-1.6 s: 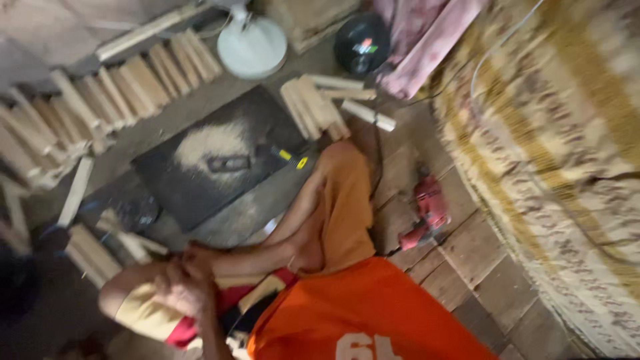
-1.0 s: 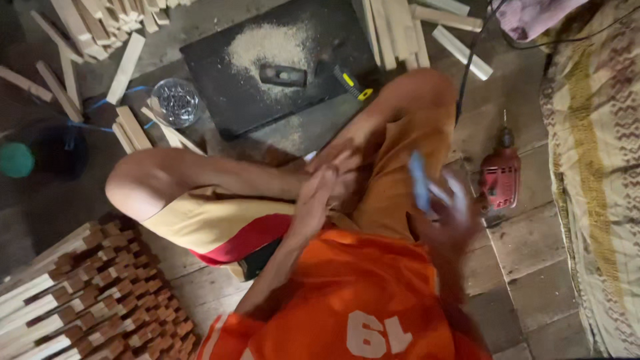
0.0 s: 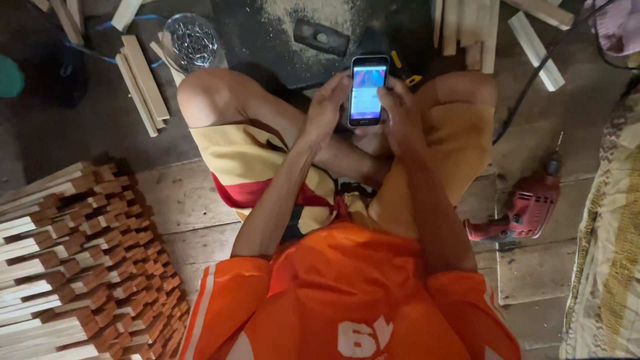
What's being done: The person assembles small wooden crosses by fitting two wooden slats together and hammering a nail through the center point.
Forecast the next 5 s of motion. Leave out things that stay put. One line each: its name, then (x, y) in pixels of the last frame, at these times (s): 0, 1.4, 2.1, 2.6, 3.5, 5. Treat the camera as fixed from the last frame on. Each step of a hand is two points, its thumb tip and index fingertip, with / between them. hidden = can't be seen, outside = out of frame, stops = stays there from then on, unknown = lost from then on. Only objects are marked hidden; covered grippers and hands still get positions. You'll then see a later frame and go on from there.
left hand: (352, 85)/(362, 74) (338, 88)/(345, 72) stops
right hand: (380, 93)/(383, 82) (367, 110)/(367, 83) (372, 89)/(368, 84) (366, 105)/(366, 83) (368, 98)/(367, 82) (366, 106)/(364, 82)

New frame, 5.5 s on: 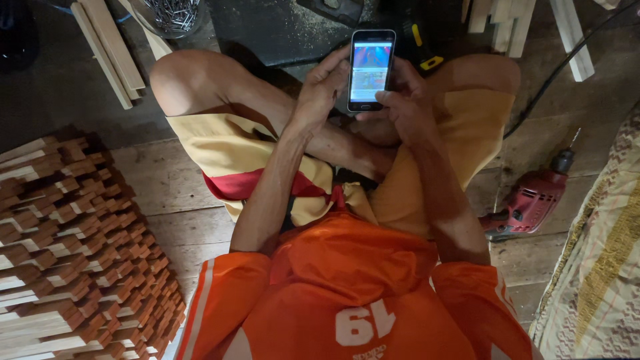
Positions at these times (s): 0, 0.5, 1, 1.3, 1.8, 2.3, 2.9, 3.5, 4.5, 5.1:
black smartphone: (370, 70) (370, 70) (370, 70) (370, 70) (371, 70) (369, 70) (370, 70) (372, 71) (464, 129) (630, 129)
left hand: (348, 70)/(357, 50) (348, 70)/(356, 49) (347, 70)/(357, 49) (347, 70)/(356, 49) (347, 72)/(356, 50) (347, 69)/(356, 49) (346, 70)/(355, 48) (350, 71)/(359, 50) (424, 127)/(446, 101) (360, 118)/(360, 95)
right hand: (378, 100)/(381, 66) (377, 100)/(381, 65) (378, 100)/(382, 64) (378, 99)/(380, 62) (383, 92)/(382, 64) (382, 93)/(381, 62) (382, 94)/(382, 63) (372, 89)/(380, 66) (443, 135)/(505, 108) (603, 137)/outside

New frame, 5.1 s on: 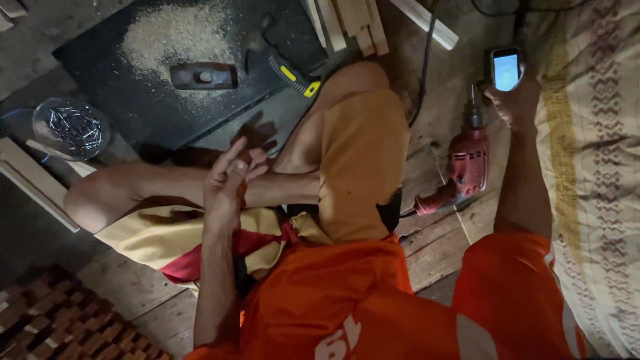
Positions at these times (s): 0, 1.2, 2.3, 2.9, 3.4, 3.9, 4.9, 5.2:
black smartphone: (505, 71) (493, 77) stops
pair of wooden slats: hidden hidden hidden (238, 100) (246, 104) (257, 97) (246, 100) (236, 103)
left hand: (245, 165)/(245, 144) (217, 178)/(219, 150) (207, 160)/(214, 134) (218, 97)/(228, 81) (236, 111)/(247, 87) (230, 98)/(246, 88) (237, 105)/(237, 93) (225, 106)/(229, 91)
right hand: (482, 88)/(523, 60) (509, 77)/(523, 67) outside (302, 181)/(318, 166) (278, 198)/(285, 172) (293, 182)/(293, 151) (288, 186)/(293, 154) (284, 190)/(287, 155)

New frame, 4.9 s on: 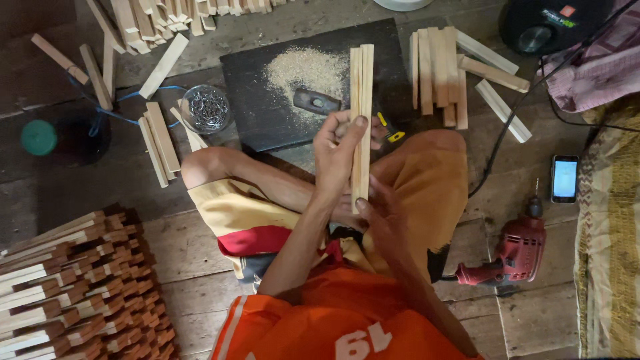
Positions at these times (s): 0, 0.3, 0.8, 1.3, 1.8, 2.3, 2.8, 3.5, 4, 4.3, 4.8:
pair of wooden slats: (361, 128) (356, 127) (355, 126) (348, 132) (354, 134) (357, 135) (359, 138) (355, 140) (345, 186) (354, 192) (342, 184)
left hand: (362, 126)/(361, 119) (356, 123)/(358, 116) (344, 122)/(337, 114) (336, 118)/(352, 116) (358, 125)/(353, 117) (364, 127)/(357, 115) (364, 134)/(361, 123) (359, 139)/(354, 127) (345, 185)/(352, 172) (349, 192)/(359, 178) (339, 208)/(343, 193)
right hand: (361, 207)/(374, 183) (359, 208)/(372, 181) (375, 203)/(378, 182) (383, 194)/(381, 183) (352, 206)/(362, 184) (347, 208)/(358, 184) (354, 210)/(362, 189) (351, 211)/(356, 190) (355, 226)/(351, 212) (357, 240)/(362, 236) (350, 248)/(363, 228)

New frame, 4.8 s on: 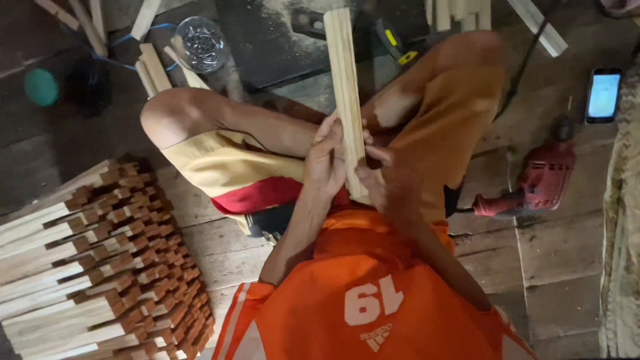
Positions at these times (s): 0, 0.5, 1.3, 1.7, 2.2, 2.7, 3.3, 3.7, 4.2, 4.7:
pair of wooden slats: (347, 103) (305, 89) (214, 28) (210, 53) (307, 35) (319, 18) (319, 8) stops
red electric drill: (547, 176) (547, 176) (547, 176) (548, 172) (578, 180) (439, 31) outside outside outside outside
left hand: (344, 127)/(348, 113) (302, 109)/(293, 98) (263, 37)/(259, 53) (217, 57)/(219, 61) (303, 54)/(303, 49) (319, 38)/(316, 32) (318, 31)/(318, 23) (319, 31)/(319, 24) stops
right hand: (358, 173)/(371, 151) (429, 153)/(434, 155) (542, 202)/(555, 214) (542, 199)/(519, 192) (578, 228)/(555, 232) (444, 71)/(484, 14) outside outside outside outside

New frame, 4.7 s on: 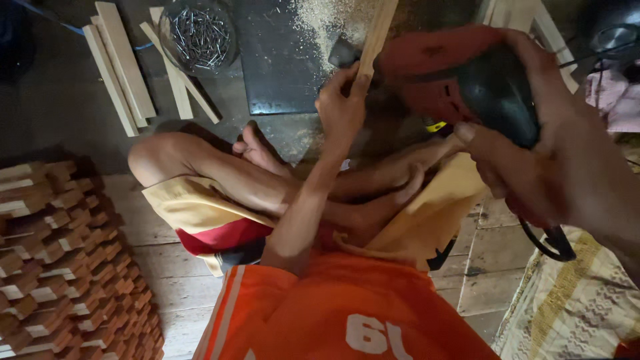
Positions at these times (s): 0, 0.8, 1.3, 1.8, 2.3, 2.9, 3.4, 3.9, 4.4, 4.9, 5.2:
pair of wooden slats: (371, 52) (371, 48) (364, 53) (366, 55) (363, 74) (366, 65) (362, 63) (364, 65) (369, 50) (376, 50) (377, 54)
red electric drill: (460, 83) (437, 77) (429, 68) (432, 113) (555, 198) (520, 242) (515, 227) (527, 234) (523, 240) stops
right hand: (465, 134)/(487, 40) (449, 140)/(477, 50) (435, 117)/(452, 42) (440, 158)/(469, 66) (586, 269)/(548, 230) (514, 278)/(501, 256) (500, 259)/(488, 244) (516, 242)/(530, 236) (294, 123)/(286, 96) (210, 58)/(214, 51) (216, 55)/(217, 62)

